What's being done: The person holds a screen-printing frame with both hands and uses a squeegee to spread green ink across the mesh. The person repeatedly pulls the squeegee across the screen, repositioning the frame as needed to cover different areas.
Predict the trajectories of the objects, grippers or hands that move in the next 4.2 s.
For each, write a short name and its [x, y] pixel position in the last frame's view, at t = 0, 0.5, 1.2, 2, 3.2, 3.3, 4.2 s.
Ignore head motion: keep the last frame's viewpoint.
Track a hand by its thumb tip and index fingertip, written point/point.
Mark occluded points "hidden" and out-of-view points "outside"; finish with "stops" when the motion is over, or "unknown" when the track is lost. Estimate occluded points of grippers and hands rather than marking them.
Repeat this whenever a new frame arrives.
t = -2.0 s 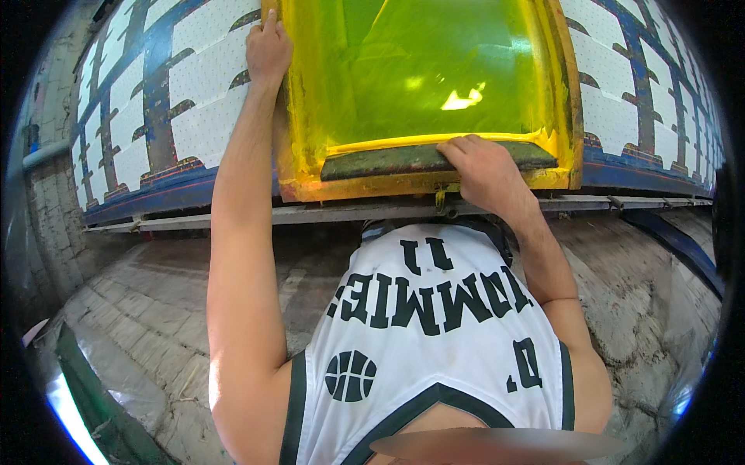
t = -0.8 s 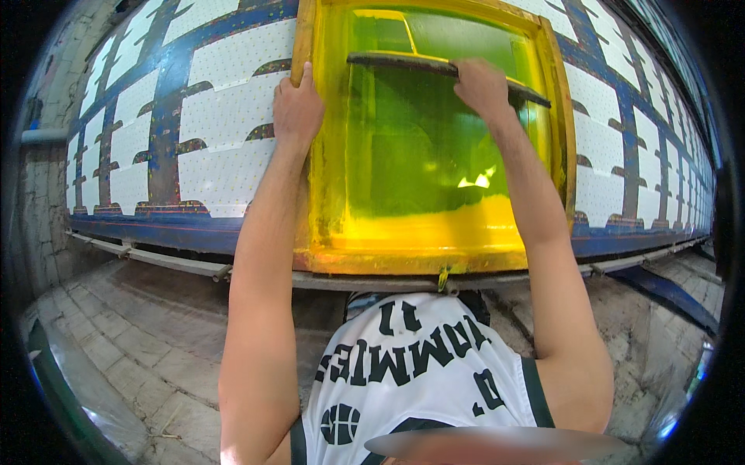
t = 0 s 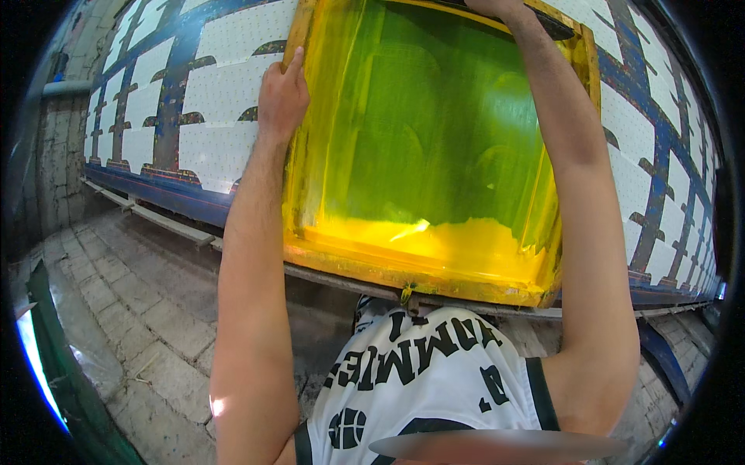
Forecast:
yellow wooden screen-printing frame: [436, 134] [438, 136] [444, 142] [449, 154] [577, 182] [592, 187] [607, 203]
dark ink-stained squeegee: [483, 12] [455, 124] [434, 228] [426, 266] [555, 287] [569, 287] [581, 293]
left hand: [302, 72]/[300, 50] [305, 65]/[304, 44] [311, 63]/[303, 39] [294, 68]/[285, 45] [435, 65]/[437, 32] [470, 77]/[472, 46] [502, 102]/[499, 73]
right hand: outside [477, 132]/[470, 121] [448, 257]/[442, 234] [555, 221]/[580, 207] [628, 245]/[638, 234] [634, 248]/[643, 238] [642, 260]/[656, 248]

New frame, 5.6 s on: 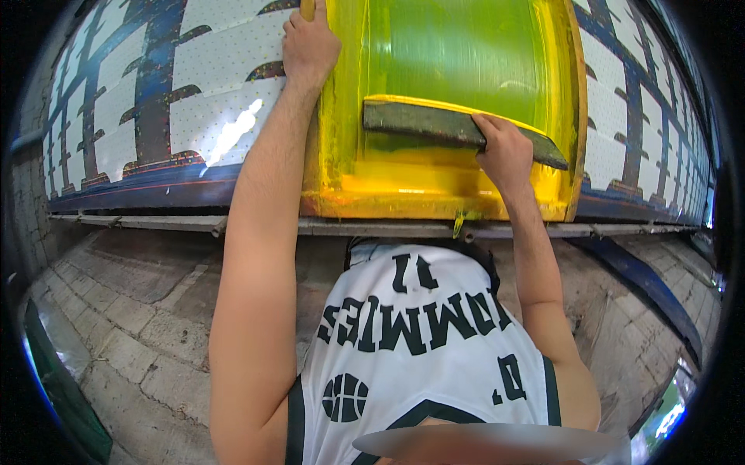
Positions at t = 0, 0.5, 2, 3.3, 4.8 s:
yellow wooden screen-printing frame: [452, 72] [444, 73] [450, 69] [460, 74] [594, 116]
dark ink-stained squeegee: [468, 129] outside [470, 164] [458, 195] [585, 201]
left hand: [324, 24]/[318, 0] [317, 31]/[310, 8] [321, 22]/outside [310, 26]/[303, 4] [500, 43]/[495, 19]
right hand: [485, 143]/[476, 114] outside [489, 176]/[476, 153] [563, 154]/[569, 143] [630, 174]/[632, 167]

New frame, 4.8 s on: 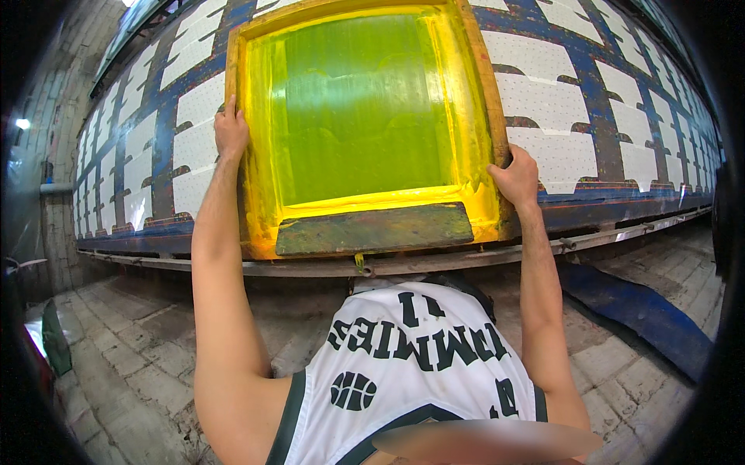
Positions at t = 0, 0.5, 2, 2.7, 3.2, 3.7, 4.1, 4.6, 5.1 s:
yellow wooden screen-printing frame: [363, 119] [361, 121] [360, 130] [363, 131] [362, 136] [364, 133] [366, 139] [369, 128] [366, 129]
dark ink-stained squeegee: [374, 229] [373, 233] [357, 29] [363, 16] [355, 50] [374, 198] [375, 208] [372, 234] [370, 235]
left hand: [241, 113]/[232, 97] [247, 113]/[240, 100] [251, 115]/[246, 99] [250, 116]/[244, 100] [252, 114]/[246, 97] [251, 107]/[244, 98] [256, 105]/[247, 90] [250, 109]/[243, 93] [247, 113]/[238, 98]
right hand: [494, 165]/[503, 152] [485, 169]/[509, 138] [367, 34]/[366, 29] [368, 16]/[367, 12] [370, 49]/[367, 44] [390, 203]/[375, 186] [392, 221]/[376, 200] [385, 258]/[379, 224] [484, 181]/[508, 149]

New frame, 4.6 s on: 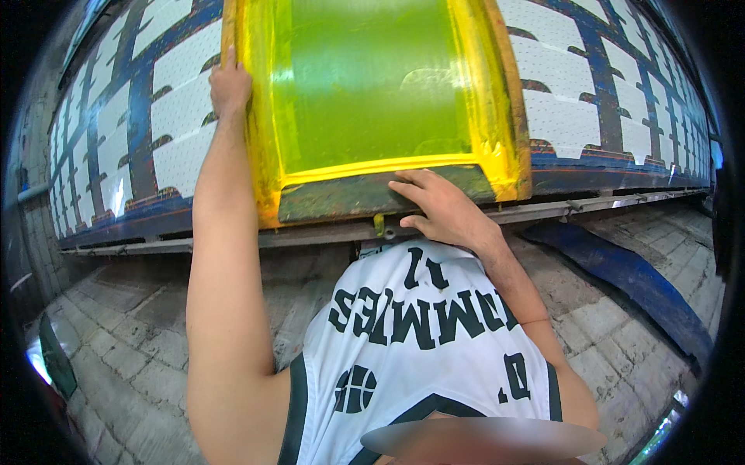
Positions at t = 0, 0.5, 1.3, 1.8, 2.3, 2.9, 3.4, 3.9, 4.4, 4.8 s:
yellow wooden screen-printing frame: [372, 81] [376, 82] [426, 61] [539, 84] [544, 87] [553, 99] [531, 88] [534, 84] [526, 88] [527, 92]
dark ink-stained squeegee: [387, 193] [385, 195] [432, 189] [551, 180] [555, 182] [565, 180] [562, 174] [542, 66] outside [537, 3]
left hand: [241, 64]/[231, 47] [236, 69]/[226, 53] [249, 51]/[241, 32] [399, 26]/[390, 3] [407, 33]/[398, 11] [430, 32]/[412, 13] [438, 30]/[425, 12] [441, 38]/[428, 16] [433, 39]/[422, 19] [429, 37]/[420, 18]
right hand: [408, 218]/[401, 182] [498, 140]/[521, 110] [545, 136]/[555, 102] [609, 149]/[613, 125] [607, 149]/[610, 125] [614, 147]/[622, 129] [575, 183]/[569, 162] [554, 77]/[548, 63] outside outside

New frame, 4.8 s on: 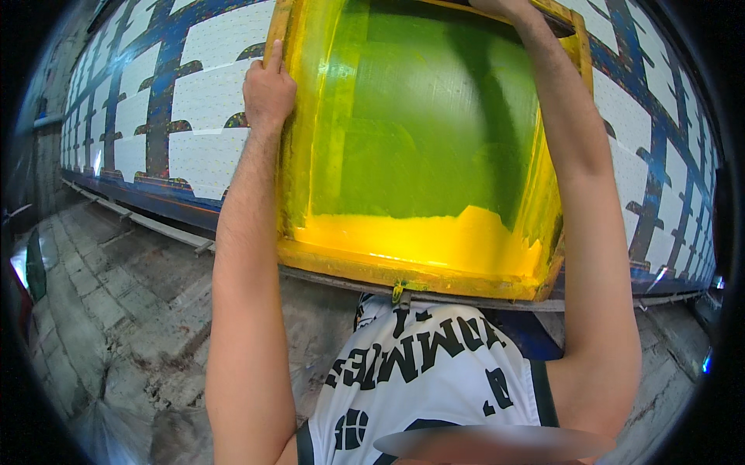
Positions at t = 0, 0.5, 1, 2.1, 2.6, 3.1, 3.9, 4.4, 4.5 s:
yellow wooden screen-printing frame: [428, 130] [431, 131] [437, 132] [443, 129] [453, 127] [537, 141] [605, 183] [598, 185] [603, 188]
dark ink-stained squeegee: [483, 5] [444, 148] [427, 226] [411, 253] [410, 260] [489, 263] [565, 276] stops
left hand: [282, 66]/[279, 44] [288, 59]/[285, 34] [292, 50]/[287, 29] [274, 57]/[268, 37] [268, 59]/[262, 38] [337, 34]/[331, 10] [489, 71]/[485, 43] [491, 79]/[485, 54] [499, 82]/[493, 56]
right hand: outside [465, 161]/[457, 143] [447, 246]/[440, 222] [538, 226]/[558, 203] [554, 239]/[569, 215] [611, 242]/[622, 225] [636, 252]/[643, 237] [635, 251]/[643, 235] [638, 252]/[649, 238]

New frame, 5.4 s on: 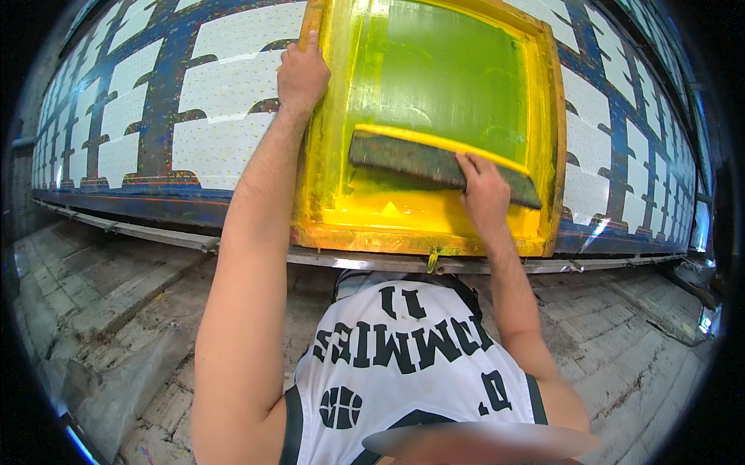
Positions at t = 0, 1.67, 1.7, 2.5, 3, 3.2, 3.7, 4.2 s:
yellow wooden screen-printing frame: [436, 114] [435, 123] [435, 122] [432, 112] [449, 126] [447, 123] [460, 117] [548, 131]
dark ink-stained squeegee: [445, 165] [449, 150] [449, 159] [434, 222] [432, 233] [431, 235] [434, 239] [531, 234]
left hand: [320, 54]/[313, 35] [315, 48]/[309, 37] [315, 48]/[310, 37] [312, 49]/[303, 28] [301, 51]/[292, 31] [297, 52]/[289, 32] [290, 56]/[284, 37] [409, 38]/[407, 16]
right hand: [470, 186]/[462, 156] [478, 155]/[462, 140] [478, 171]/[461, 155] [457, 245]/[448, 216] [541, 202]/[560, 184] [532, 210]/[547, 184] [546, 217]/[561, 182] [597, 218]/[607, 194]

